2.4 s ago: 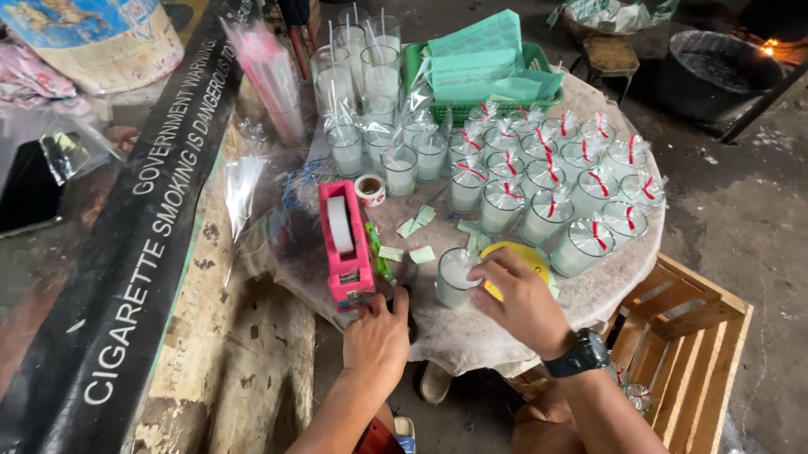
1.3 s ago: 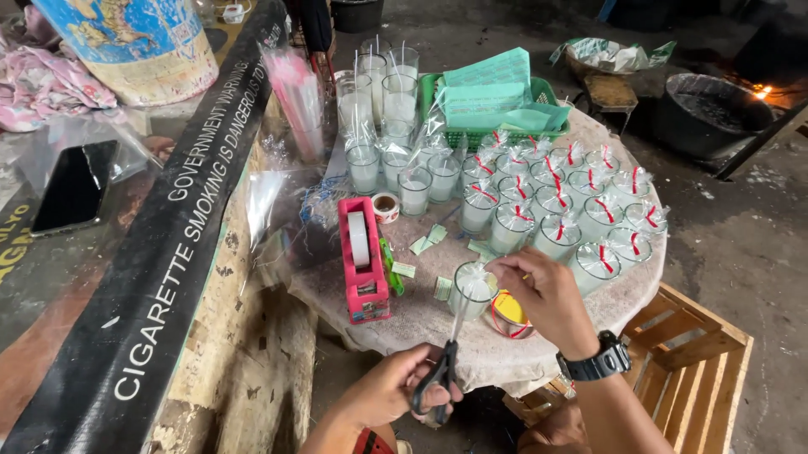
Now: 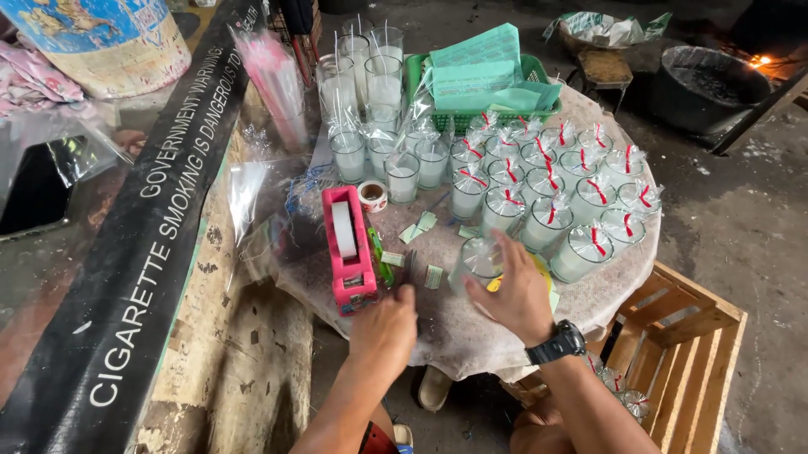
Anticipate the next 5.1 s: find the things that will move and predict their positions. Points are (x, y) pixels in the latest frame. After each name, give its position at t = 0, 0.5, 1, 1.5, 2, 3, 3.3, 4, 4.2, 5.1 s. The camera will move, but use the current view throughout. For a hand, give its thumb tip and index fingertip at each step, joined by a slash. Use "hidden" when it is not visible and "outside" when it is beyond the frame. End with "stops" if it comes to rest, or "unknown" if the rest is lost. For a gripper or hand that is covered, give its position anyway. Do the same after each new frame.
black-handled scissors: (408, 275) (422, 256) (431, 299) stops
glass candle in clear wrap: (477, 266) (475, 259) (458, 260) (458, 260) (458, 260) (458, 260) (458, 260) (458, 260) (458, 260) (453, 287)
yellow spool of red ribbon: (530, 274) (530, 274) (530, 274) (525, 271) (505, 281) (501, 263) (503, 272) (490, 261) stops
left hand: (407, 321)/(402, 305) (441, 296)/(441, 272) (507, 309)/(508, 308) (507, 301)/(500, 306) (370, 318)/(369, 330) (298, 369)/(289, 379) (270, 364)/(284, 389) (302, 354)/(323, 376) (415, 291)/(423, 274) (430, 258)/(428, 261)
right hand: (467, 277)/(492, 232) (458, 279)/(484, 226) (535, 326)/(524, 290) (537, 307)/(517, 271) (507, 340)/(498, 283) (490, 295)/(516, 273) (486, 306)/(485, 265) (553, 300)/(549, 302) (523, 274)/(517, 261) (445, 309)/(452, 282)

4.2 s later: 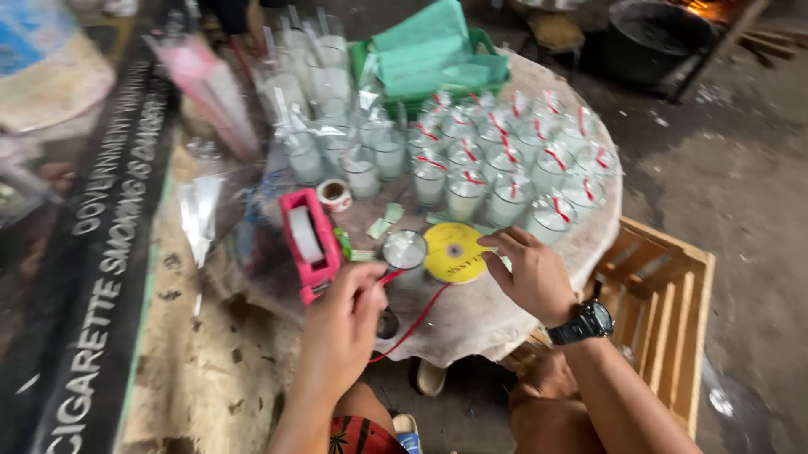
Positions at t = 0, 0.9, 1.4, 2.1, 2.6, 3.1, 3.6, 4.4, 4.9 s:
glass candle in clear wrap: (404, 255) (416, 279) (419, 283) (418, 277) (422, 288) stops
left hand: (374, 291)/(382, 272) (394, 253)/(392, 255) (402, 257)/(401, 256) (424, 285)/(420, 286) (411, 275)/(409, 283) (417, 252)/(410, 252) (419, 260)/(419, 266) (417, 267)/(417, 270) (416, 255)/(422, 263)
right hand: (488, 254)/(481, 242) (414, 301)/(417, 274) (427, 254)/(423, 251) (438, 280)/(442, 279) (433, 261)/(423, 260) (430, 262)/(428, 261) (437, 260)/(431, 260) (434, 263)/(431, 262) (437, 268)/(430, 258)

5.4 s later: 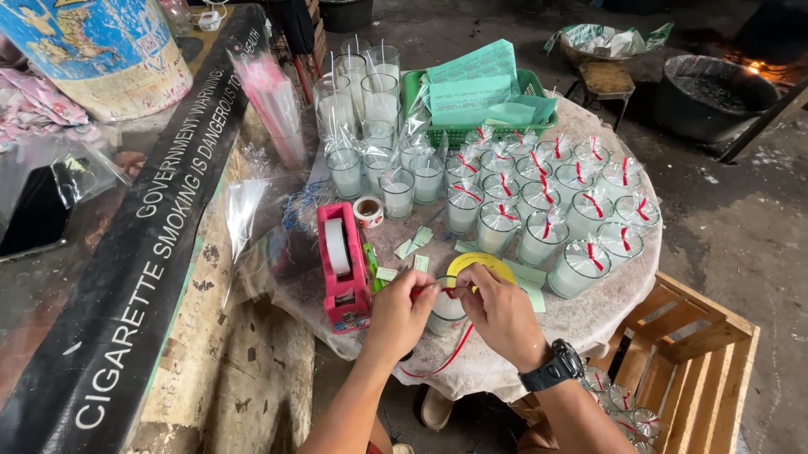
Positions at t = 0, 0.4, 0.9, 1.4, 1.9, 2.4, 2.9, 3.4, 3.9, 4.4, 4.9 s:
black-handled scissors: (376, 306) (376, 306) (376, 306) (376, 306) (376, 306) (394, 305) (390, 335) (443, 383) (458, 355) (388, 333) (396, 307)
left hand: (439, 290)/(434, 292) (429, 323)/(420, 327) (435, 320)/(423, 326) (446, 329)/(431, 344) (458, 355)/(444, 369) (407, 342)/(397, 321) (394, 361)/(394, 326) (453, 421)/(460, 400) (472, 397)/(445, 385) (372, 378)/(378, 314) (365, 327)/(367, 301)
right hand: (461, 291)/(461, 288) (466, 290)/(464, 289) (466, 293)/(453, 293) (452, 286)/(457, 293) (447, 280)/(453, 291) (470, 289)/(475, 256) (463, 326)/(479, 290) (475, 307)/(476, 306) (477, 311)/(489, 316) (481, 289)/(459, 268) (449, 288)/(451, 289)

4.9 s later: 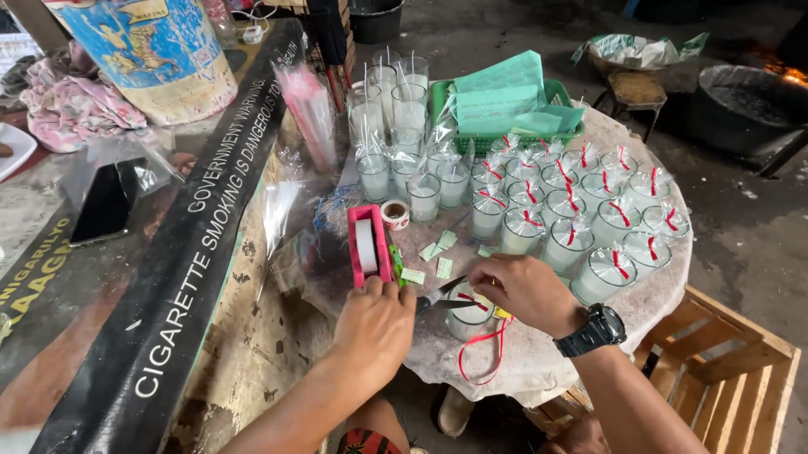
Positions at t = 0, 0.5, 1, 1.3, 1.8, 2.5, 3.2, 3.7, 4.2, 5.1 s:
black-handled scissors: (424, 301) (445, 292) (419, 301) (440, 312) (439, 315) stops
glass candle in clear wrap: (470, 315) (470, 315) (470, 306) (470, 306) (480, 307) (589, 325) (638, 89) (606, 140) (538, 131) hidden
glass candle in clear wrap: (423, 198) (423, 198) (423, 198) (423, 198) (423, 198) (423, 198) (423, 198) (423, 198) (423, 198) (492, 292)
left hand: (394, 318)/(396, 295) (420, 303)/(420, 289) (390, 331)/(403, 302) (432, 333)/(427, 327) (493, 336)/(471, 269) (530, 360)/(513, 304) unknown
right hand: (475, 286)/(478, 287) (480, 284)/(480, 283) (479, 355)/(482, 361) (490, 404)/(493, 407) (499, 413)/(501, 397) (562, 347)/(609, 292) (625, 93)/(670, 71) (585, 143)/(631, 142) (465, 162)/(460, 165) (504, 302)/(514, 293)

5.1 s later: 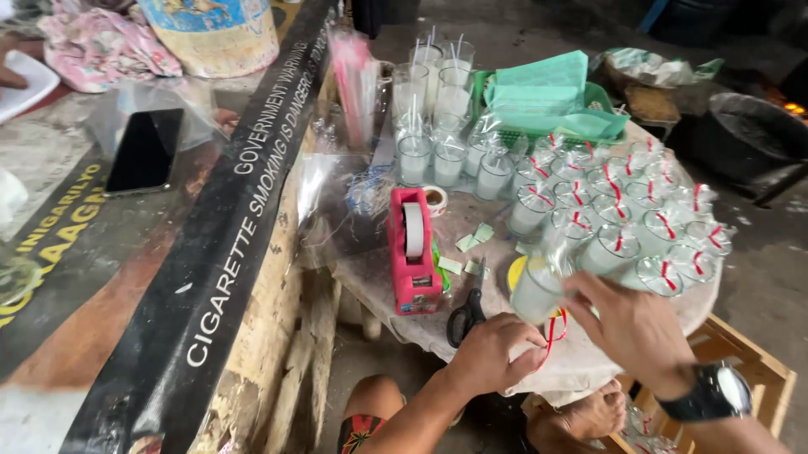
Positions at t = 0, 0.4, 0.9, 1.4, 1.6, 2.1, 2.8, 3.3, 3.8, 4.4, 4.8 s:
glass candle in clear wrap: (538, 290) (527, 309) (534, 320) (549, 317) stops
left hand: (542, 350)/(539, 347) (450, 336)/(452, 336) (370, 236)/(355, 236) (361, 223)/(364, 225) (362, 218)/(359, 219) (403, 179)/(402, 181) (341, 225)/(335, 221) (336, 111)/(339, 113) (416, 100)/(425, 97) (550, 302)/(565, 298) (568, 290)/(568, 264)
right hand: (565, 302)/(574, 294) (549, 327)/(559, 318) (560, 350)/(564, 320) (572, 315)/(561, 295) (587, 306)/(589, 303) (620, 301)/(614, 284) (603, 305)/(601, 299) (602, 306)/(596, 305) (613, 307)/(607, 287) (599, 310)/(595, 306) (613, 313)/(602, 291)

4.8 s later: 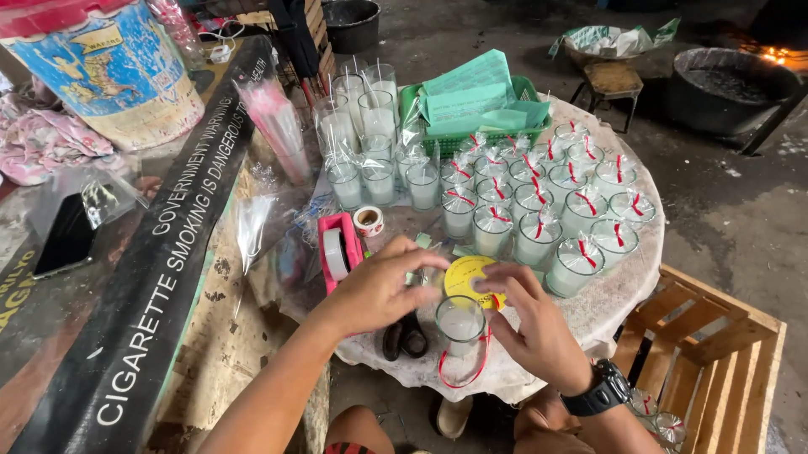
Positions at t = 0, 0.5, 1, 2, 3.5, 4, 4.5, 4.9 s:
left hand: (438, 294)/(445, 268) (455, 311)/(449, 302) (419, 294)/(419, 292) (436, 316)/(436, 298) (440, 307)/(430, 314) (444, 307)/(435, 306) (454, 307)/(450, 297) (454, 302)/(452, 304)
right hand: (491, 309)/(477, 289) (476, 300)/(464, 290) (473, 314)/(483, 315) (454, 303)/(441, 280) (466, 302)/(456, 279) (453, 299)/(449, 302) (471, 300)/(464, 299) (473, 310)/(467, 303)

